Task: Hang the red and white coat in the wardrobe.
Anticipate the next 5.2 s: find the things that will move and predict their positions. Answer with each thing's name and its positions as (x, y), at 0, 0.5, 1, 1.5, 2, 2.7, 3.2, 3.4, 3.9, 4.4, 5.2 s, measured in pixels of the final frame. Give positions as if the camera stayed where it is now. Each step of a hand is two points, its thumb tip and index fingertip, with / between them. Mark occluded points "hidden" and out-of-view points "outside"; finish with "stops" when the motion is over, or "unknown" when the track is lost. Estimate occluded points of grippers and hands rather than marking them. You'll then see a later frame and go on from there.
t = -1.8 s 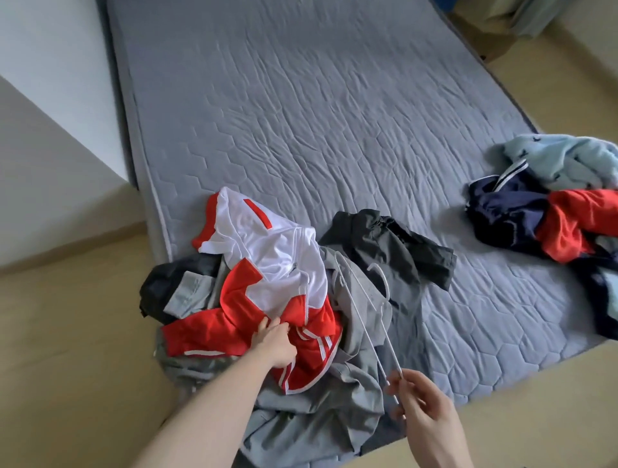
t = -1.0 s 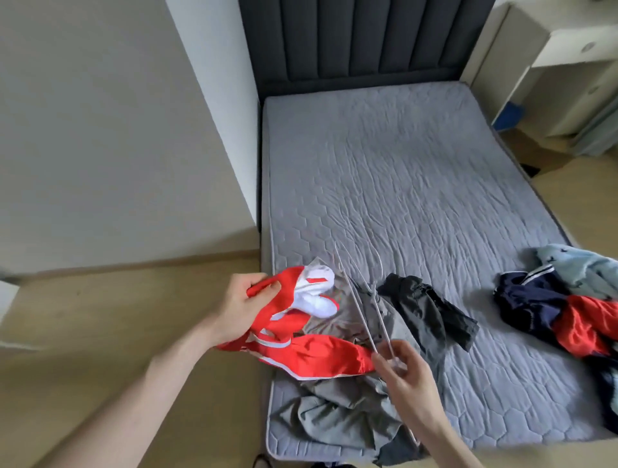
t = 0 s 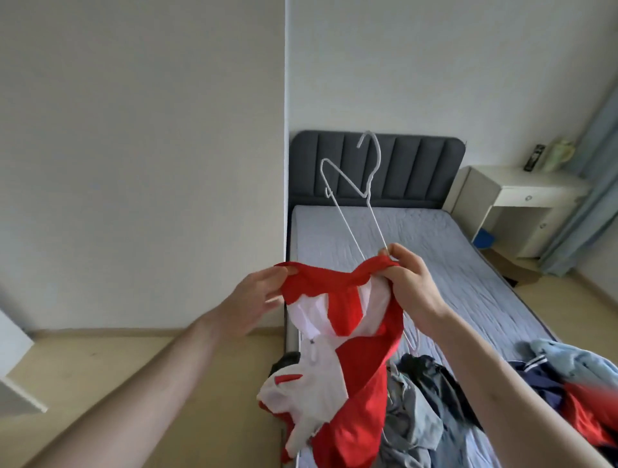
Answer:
red and white coat: (338, 362) (329, 370) (298, 384) (295, 396) (317, 396) (317, 406) (309, 399) (308, 401) (293, 396) (294, 395) (290, 392)
white wire hanger: (369, 222) (381, 233) (326, 238) (298, 233) (317, 235) (312, 245) (301, 244) (307, 246) (323, 256) (336, 248) (310, 256)
left hand: (290, 275)/(302, 274) (283, 293)/(278, 306) (333, 277)/(317, 296) (269, 366)/(277, 369) (315, 363)/(322, 359) (319, 372)/(318, 377) (306, 373)/(304, 383) (303, 370)/(305, 379) (272, 372)/(273, 383) (268, 369)/(262, 378) (289, 314)/(278, 326)
right hand: (378, 275)/(383, 269) (387, 274)/(395, 267) (325, 303)/(344, 294) (305, 273)/(326, 281) (322, 272)/(342, 281) (317, 281)/(335, 288) (306, 283)/(328, 288) (312, 282)/(335, 288) (321, 298)/(343, 306) (340, 288)/(356, 300) (324, 293)/(343, 300)

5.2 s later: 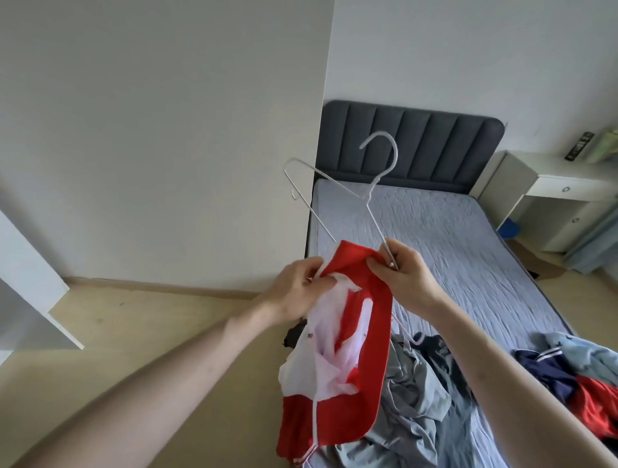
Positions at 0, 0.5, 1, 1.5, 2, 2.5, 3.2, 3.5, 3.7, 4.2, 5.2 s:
red and white coat: (333, 347) (283, 323) (251, 300) (289, 295) (281, 296) (275, 267) (291, 274) (301, 277) (291, 282) (274, 282) (284, 293)
white wire hanger: (359, 222) (392, 257) (369, 262) (321, 268) (344, 268) (355, 208) (315, 183) (326, 173) (314, 176) (291, 171) (302, 190)
left hand: (335, 276)/(323, 287) (282, 235)/(277, 250) (250, 221)/(250, 232) (293, 187)/(298, 193) (308, 222)/(305, 226) (301, 167)/(300, 179) (245, 172)/(255, 184) (259, 169)/(254, 187) (247, 169)/(236, 186) (216, 170)/(218, 176) (241, 190)/(236, 206)
right hand: (370, 260)/(391, 267) (421, 268)/(406, 274) (406, 270)/(391, 279) (356, 275)/(345, 290) (376, 278)/(362, 298) (336, 300)/(340, 306) (432, 244)/(427, 240) (440, 247)/(444, 246) (440, 239)/(443, 240) (432, 237)/(436, 242) (432, 234)/(441, 234)

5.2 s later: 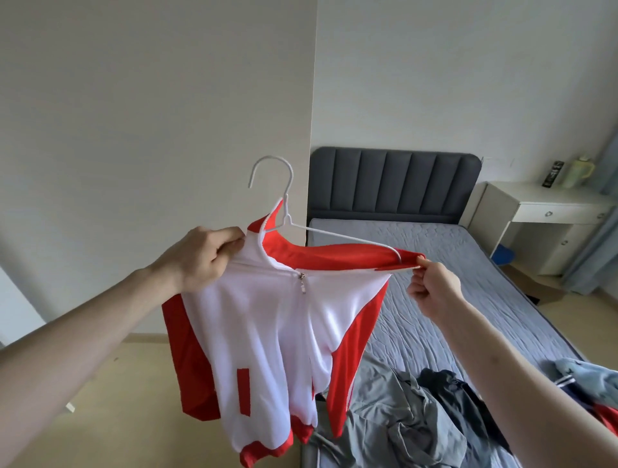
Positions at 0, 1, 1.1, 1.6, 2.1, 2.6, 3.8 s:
red and white coat: (280, 333) (290, 323) (291, 319) (294, 312) (286, 324) (268, 345) (283, 353)
white wire hanger: (292, 236) (307, 219) (302, 216) (307, 201) (308, 225) (312, 256) (306, 278)
left hand: (238, 240)/(233, 254) (267, 241)/(250, 258) (262, 238)/(247, 256) (269, 225)/(257, 246) (265, 244)/(255, 257) (275, 304)/(263, 295) (275, 324)/(262, 319)
right hand: (415, 267)/(422, 267) (323, 257)/(311, 249) (332, 269)/(326, 243) (308, 314)/(311, 317) (309, 289)/(302, 297) (312, 292)/(309, 296) (369, 295)/(372, 287)

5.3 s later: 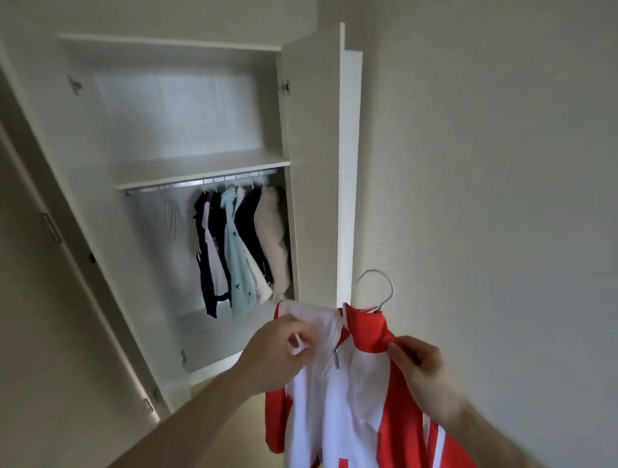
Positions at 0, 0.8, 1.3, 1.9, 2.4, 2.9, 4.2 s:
red and white coat: (352, 391) (250, 262) (227, 237) (185, 241) (189, 235) (198, 230) (202, 227)
white wire hanger: (375, 307) (239, 211) hidden hidden hidden hidden hidden
black and white jacket: (210, 256) (210, 256) (210, 256) (210, 256) (208, 239) (208, 230) (219, 232)
left hand: (312, 351)/(315, 350) (252, 258)/(251, 266) (211, 228)/(215, 231) (180, 235)/(182, 240) (180, 229)/(181, 231) (184, 220)/(186, 224) (203, 206)/(201, 204)
right hand: (390, 347)/(382, 357) (245, 239)/(243, 241) (214, 223)/(210, 223) (220, 228)/(219, 226) (217, 228)/(203, 221) (219, 223)/(206, 219) (226, 219)/(218, 219)

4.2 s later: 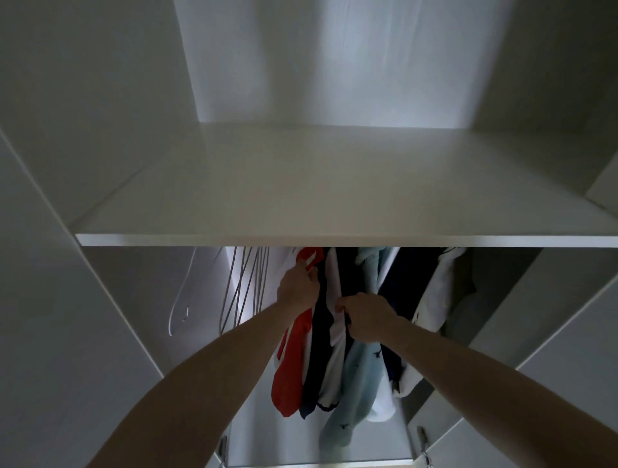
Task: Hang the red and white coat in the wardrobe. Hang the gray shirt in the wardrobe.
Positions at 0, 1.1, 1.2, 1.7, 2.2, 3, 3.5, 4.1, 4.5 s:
red and white coat: (295, 343) (277, 338) (277, 338) (277, 338) (277, 338) (277, 338) hidden hidden hidden
white wire hanger: hidden (262, 289) (263, 288) (266, 293) (281, 311) outside hidden hidden hidden
bunch of empty wire hangers: (241, 278) (241, 278) (241, 278) (229, 281) (226, 282) (248, 324) hidden hidden hidden
black and white jacket: (328, 333) (318, 296) (318, 296) (318, 296) (318, 296) (318, 296) hidden hidden hidden
left hand: (312, 267)/(309, 253) (251, 305)/(254, 305) (253, 302)/(257, 306) (240, 307)/(242, 313) (228, 306)/(230, 310) outside outside unknown
right hand: (355, 318)/(335, 305) (276, 296)/(265, 297) (270, 295)/(265, 291) (270, 296)/(267, 301) (288, 337)/(282, 338) outside unknown

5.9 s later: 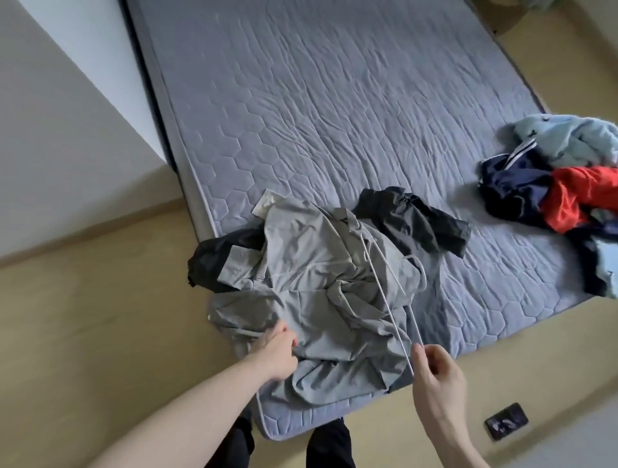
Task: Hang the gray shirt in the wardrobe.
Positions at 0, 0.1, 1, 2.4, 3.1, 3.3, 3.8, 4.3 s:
white wire hanger: (391, 294) (404, 292) (472, 279) hidden hidden hidden hidden hidden
gray shirt: (319, 299) (319, 299) (344, 298) outside outside outside hidden outside
left hand: (292, 354)/(296, 346) (319, 338)/(325, 329) (376, 292)/(373, 305) unknown
right hand: (415, 344)/(421, 371) (424, 334)/(433, 359) (476, 355)/(516, 368) unknown

